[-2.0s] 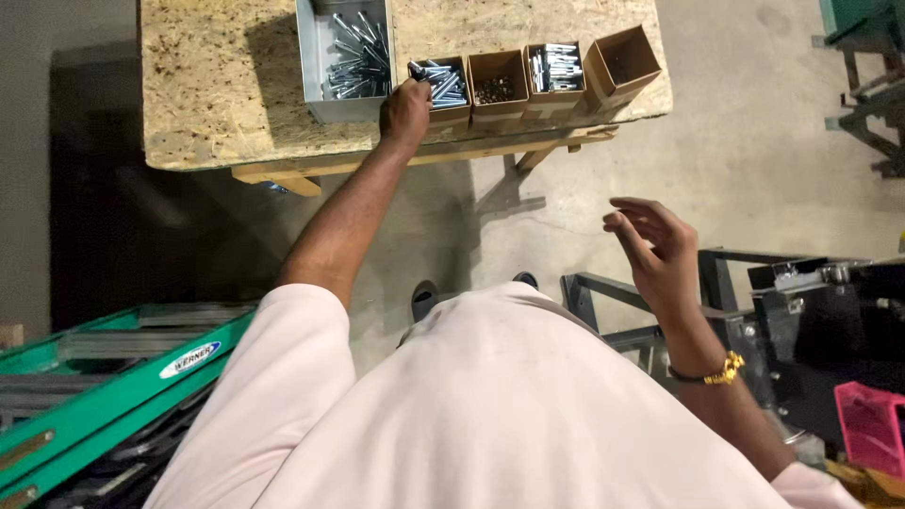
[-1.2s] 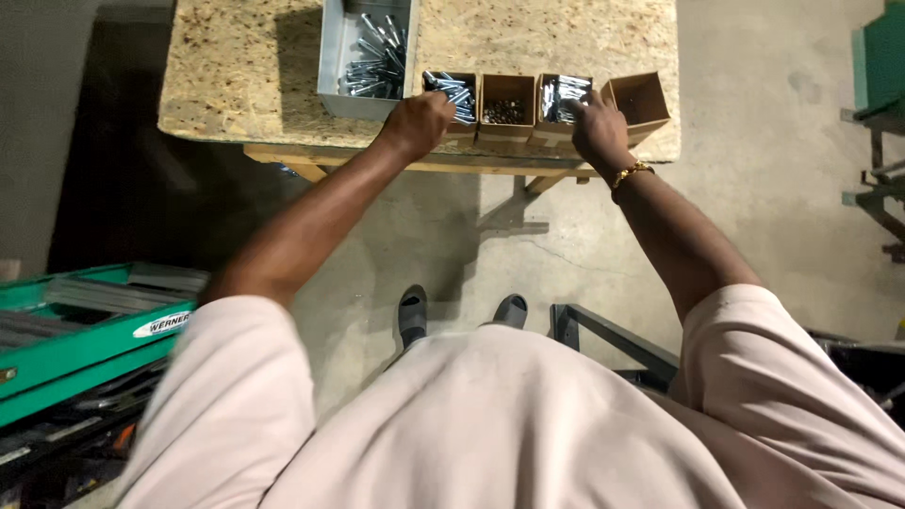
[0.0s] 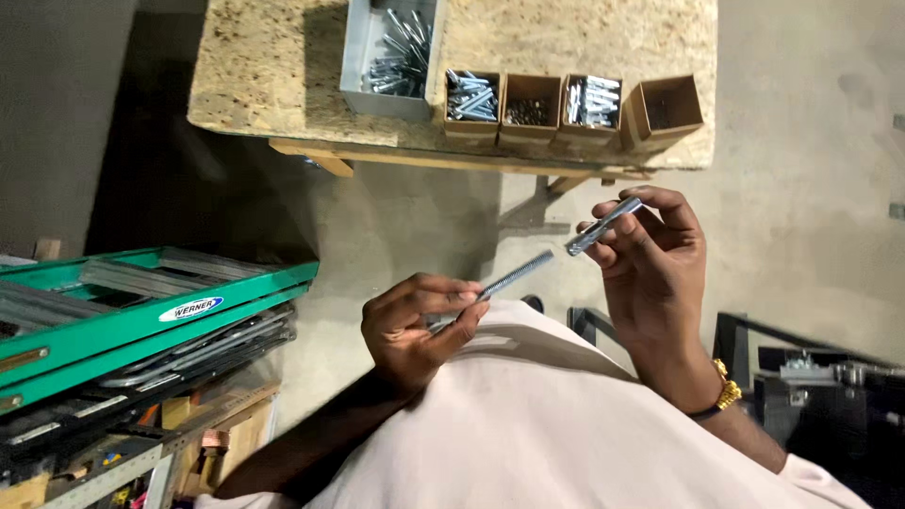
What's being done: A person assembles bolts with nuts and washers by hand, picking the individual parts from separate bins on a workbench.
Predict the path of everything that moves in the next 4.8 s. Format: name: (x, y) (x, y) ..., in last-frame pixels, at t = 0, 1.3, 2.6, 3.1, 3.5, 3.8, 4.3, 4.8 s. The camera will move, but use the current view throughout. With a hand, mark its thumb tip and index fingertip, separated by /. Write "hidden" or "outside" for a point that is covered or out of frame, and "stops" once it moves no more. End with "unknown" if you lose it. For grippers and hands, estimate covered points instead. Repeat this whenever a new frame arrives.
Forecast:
threaded steel bolt: (498, 286) (483, 298) (537, 293) (538, 268) (491, 241) (503, 241) (511, 239) (513, 240)
shiny metal sleeve: (602, 226) (563, 274) (559, 280) (554, 262) (500, 234) (509, 233) (517, 232) (518, 233)
left hand: (486, 309)/(475, 304) (457, 318)/(441, 306) (516, 323)/(502, 305) (515, 286)/(512, 267) (470, 266)/(470, 250) (481, 269)/(479, 255) (492, 269)/(490, 253) (494, 267)/(491, 252)
right hand: (622, 214)/(630, 196) (576, 265)/(568, 251) (543, 289)/(570, 261) (547, 294)/(552, 241) (658, 107)/(663, 94) (630, 108)/(634, 107) (633, 100)/(633, 103) (633, 93)/(632, 96)

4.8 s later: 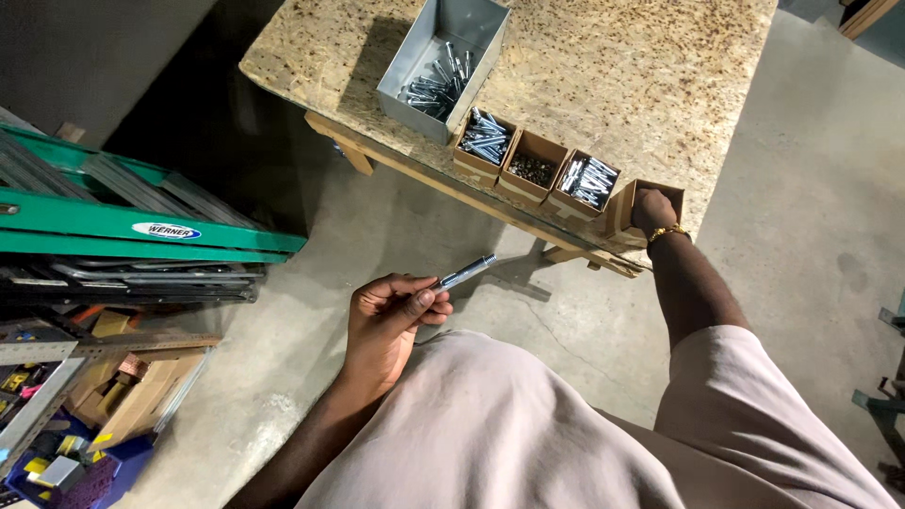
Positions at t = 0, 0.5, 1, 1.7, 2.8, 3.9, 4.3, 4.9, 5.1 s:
threaded steel bolt: (457, 277) (449, 278) (430, 281) (426, 254) (372, 244) (544, 318) (587, 337) (624, 387) (628, 386)
shiny metal sleeve: (464, 273) (455, 275) (438, 277) (432, 250) (378, 244) (540, 319) (581, 340) (616, 392) (620, 391)
flat steel washer: hidden hidden hidden (459, 230) (406, 244) (569, 309) (604, 331) (635, 382) (640, 382)
left hand: (430, 294)/(434, 281) (421, 293)/(425, 282) (405, 296)/(408, 283) (401, 273)/(404, 257) (349, 263)/(348, 245) (505, 322)/(479, 308) (529, 185)/(527, 184) (539, 173)/(544, 177) (541, 174)/(545, 175)
right hand: (637, 201)/(636, 203) (636, 194)/(638, 199) (640, 192)/(643, 199) (467, 241)/(468, 232) (413, 244)/(421, 227) (549, 335)/(512, 320) (589, 363)/(558, 360) (627, 396)/(592, 409) (631, 395)/(596, 408)

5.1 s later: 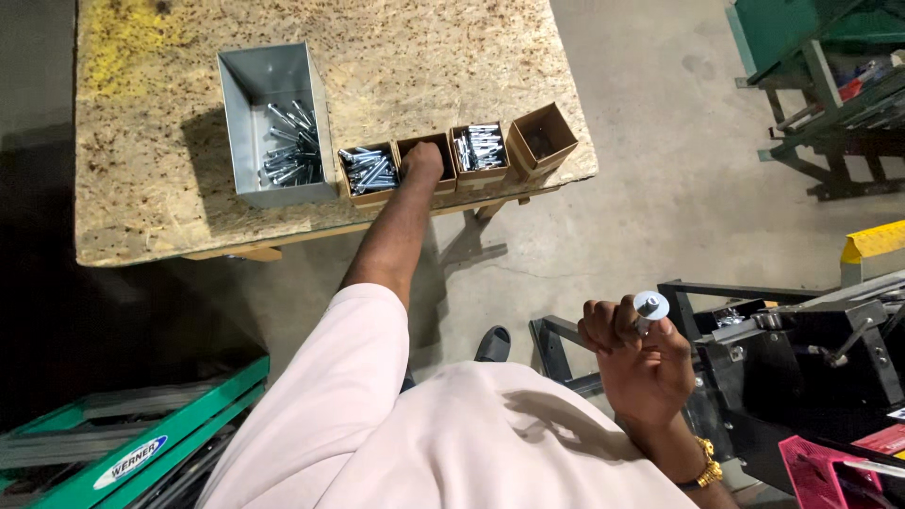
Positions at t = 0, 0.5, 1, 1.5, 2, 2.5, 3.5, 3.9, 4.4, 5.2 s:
threaded steel bolt: (645, 315) (645, 314) (643, 303) (646, 297) (523, 282) (404, 358) (385, 385) (398, 379) (413, 386) (414, 376)
shiny metal sleeve: (642, 324) (644, 324) (641, 315) (644, 309) (521, 335) (407, 359) (386, 385) (399, 378) (415, 386) (415, 375)
flat steel washer: (651, 305) (650, 305) (646, 295) (649, 289) (522, 279) (395, 358) (361, 382) (374, 376) (391, 384) (391, 376)
small hex nut: hidden hidden hidden hidden hidden (328, 405) (325, 403) (344, 392) (352, 414) (363, 399)
left hand: (428, 162)/(432, 160) (431, 167)/(431, 162) (436, 170)/(431, 162) (439, 167)/(441, 157) (461, 317)/(452, 295) (337, 425)/(319, 408) (334, 417)/(312, 406) (354, 404)/(332, 371) (364, 431)/(344, 406) (364, 421)/(357, 415)
right hand: (654, 323)/(633, 350) (657, 320)/(636, 351) (654, 312)/(634, 342) (656, 305)/(638, 338) (541, 286)/(532, 315) (403, 365)/(416, 374) (403, 385)/(388, 379) (422, 377)/(398, 370) (436, 383)/(414, 378) (433, 376)/(417, 366)

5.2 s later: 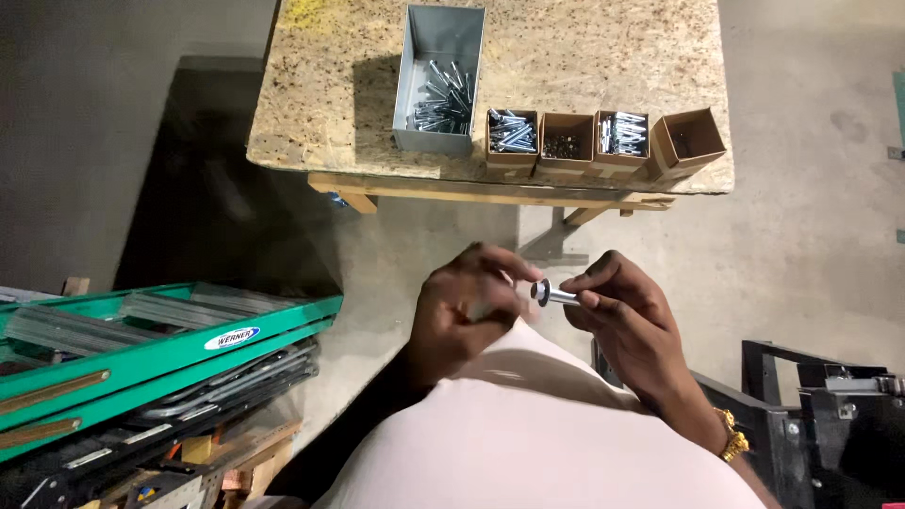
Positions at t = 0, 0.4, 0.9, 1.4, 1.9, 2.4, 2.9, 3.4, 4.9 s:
threaded steel bolt: (564, 297) (560, 304) (564, 317) (565, 311) (577, 287) (573, 284) (577, 289) (604, 311) (461, 257)
shiny metal sleeve: (566, 297) (562, 304) (565, 317) (566, 310) (580, 287) (576, 284) (580, 289) (607, 311) (464, 257)
flat steel washer: (543, 293) (540, 298) (544, 315) (542, 308) (538, 283) (537, 286) (539, 289) (566, 308) (431, 253)
small hex nut: (536, 291) (533, 297) (538, 314) hidden hidden hidden hidden hidden hidden
left hand: (532, 310)/(527, 303) (533, 319)/(532, 307) (540, 311)/(528, 318) (536, 299)/(531, 320) (530, 288)/(539, 284) (530, 281)/(530, 292) (536, 288)/(535, 299) (562, 306)/(563, 320) (420, 256)/(425, 267)
right hand: (585, 301)/(568, 290) (579, 306)/(562, 297) (581, 315)/(567, 308) (582, 312)/(568, 304) (585, 294)/(585, 289) (582, 284)/(578, 281) (588, 290)/(585, 286) (611, 314)/(612, 309) (464, 258)/(468, 252)

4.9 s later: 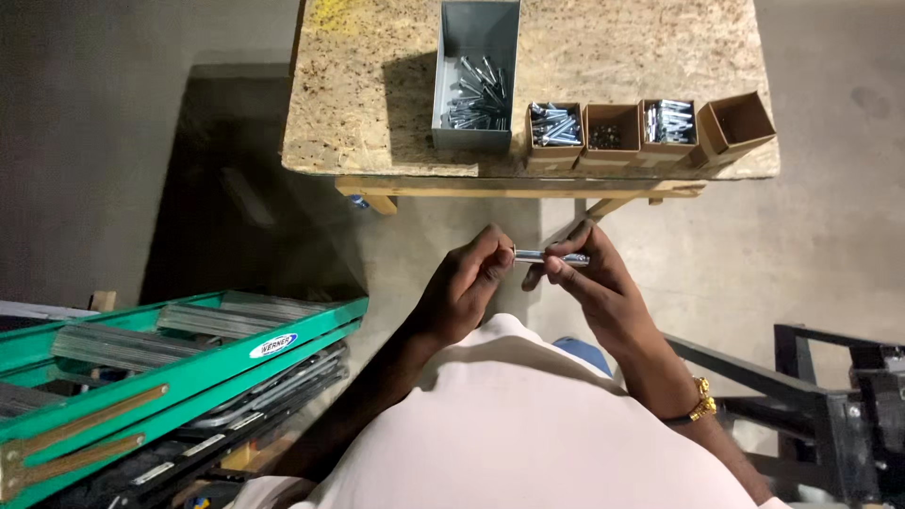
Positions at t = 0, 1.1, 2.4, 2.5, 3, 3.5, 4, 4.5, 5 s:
threaded steel bolt: (546, 257) (477, 120) hidden hidden hidden hidden hidden hidden hidden
shiny metal sleeve: (549, 257) (479, 122) hidden hidden hidden hidden hidden hidden hidden
threaded steel bolt: hidden hidden (616, 147) (668, 201) (770, 263) (807, 295) (808, 294) (755, 279) (759, 301)
shiny metal sleeve: hidden hidden hidden hidden hidden hidden (799, 209) (782, 242) (794, 259)
left hand: (505, 258)/(507, 269) (458, 132)/(453, 125) (624, 144)/(617, 135) (665, 181)/(665, 166) (680, 159)/(676, 153) (641, 137)/(637, 128) (777, 200)/(784, 177) (770, 250)/(784, 225) (775, 264)/(797, 233)
right hand: (548, 258)/(549, 252) (625, 264)/(624, 245) (711, 255)/(696, 244) (707, 249)/(692, 232) (772, 282)/(739, 291) (817, 313)/(779, 312) (827, 310)/(785, 299) (774, 294)/(738, 285) (774, 319)/(739, 306)

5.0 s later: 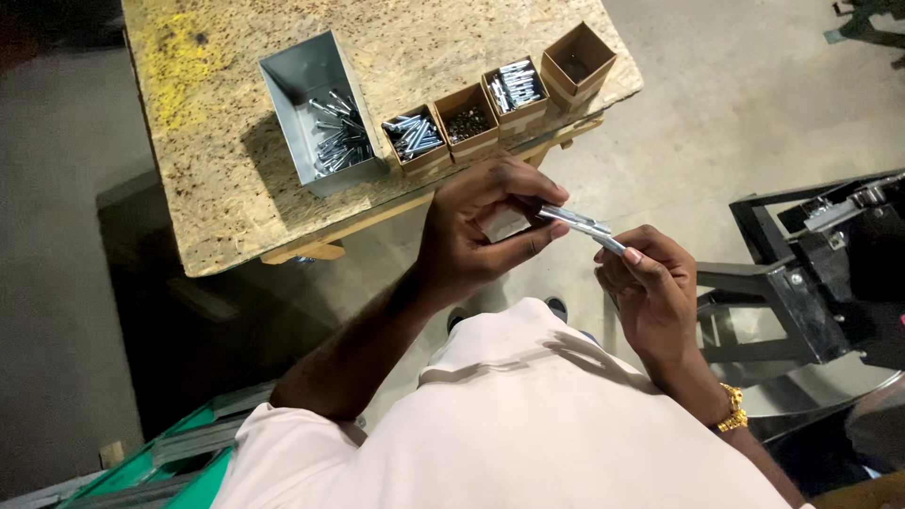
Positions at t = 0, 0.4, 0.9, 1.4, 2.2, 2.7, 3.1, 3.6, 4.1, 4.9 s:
threaded steel bolt: (608, 242) (618, 264) (680, 261) (792, 261) (816, 225) (823, 233) (725, 188) (583, 216) (554, 226) (633, 234)
shiny metal sleeve: (573, 219) (609, 256) (680, 261) (791, 264) (816, 229) (823, 237) (727, 193) (642, 218) (558, 242) (630, 244)
flat steel washer: hidden hidden hidden hidden hidden hidden (701, 102) (578, 214) (549, 226) (638, 231)
left hand: (562, 229)/(563, 195) (601, 262)/(608, 231) (646, 206)/(646, 177) (569, 71)/(568, 72) (547, 94)/(550, 90) (556, 76)/(561, 76) (686, 115)/(687, 110) (548, 236)/(576, 226) (536, 256)/(542, 244) (471, 124)/(472, 129)
right hand: (624, 255)/(597, 253) (642, 254)/(596, 251) (695, 245)/(662, 273) (817, 248)/(774, 279) (843, 218)/(804, 240) (847, 222)/(807, 250) (742, 181)/(717, 200) (596, 204)/(582, 235) (569, 216)/(546, 244) (650, 228)/(612, 229)

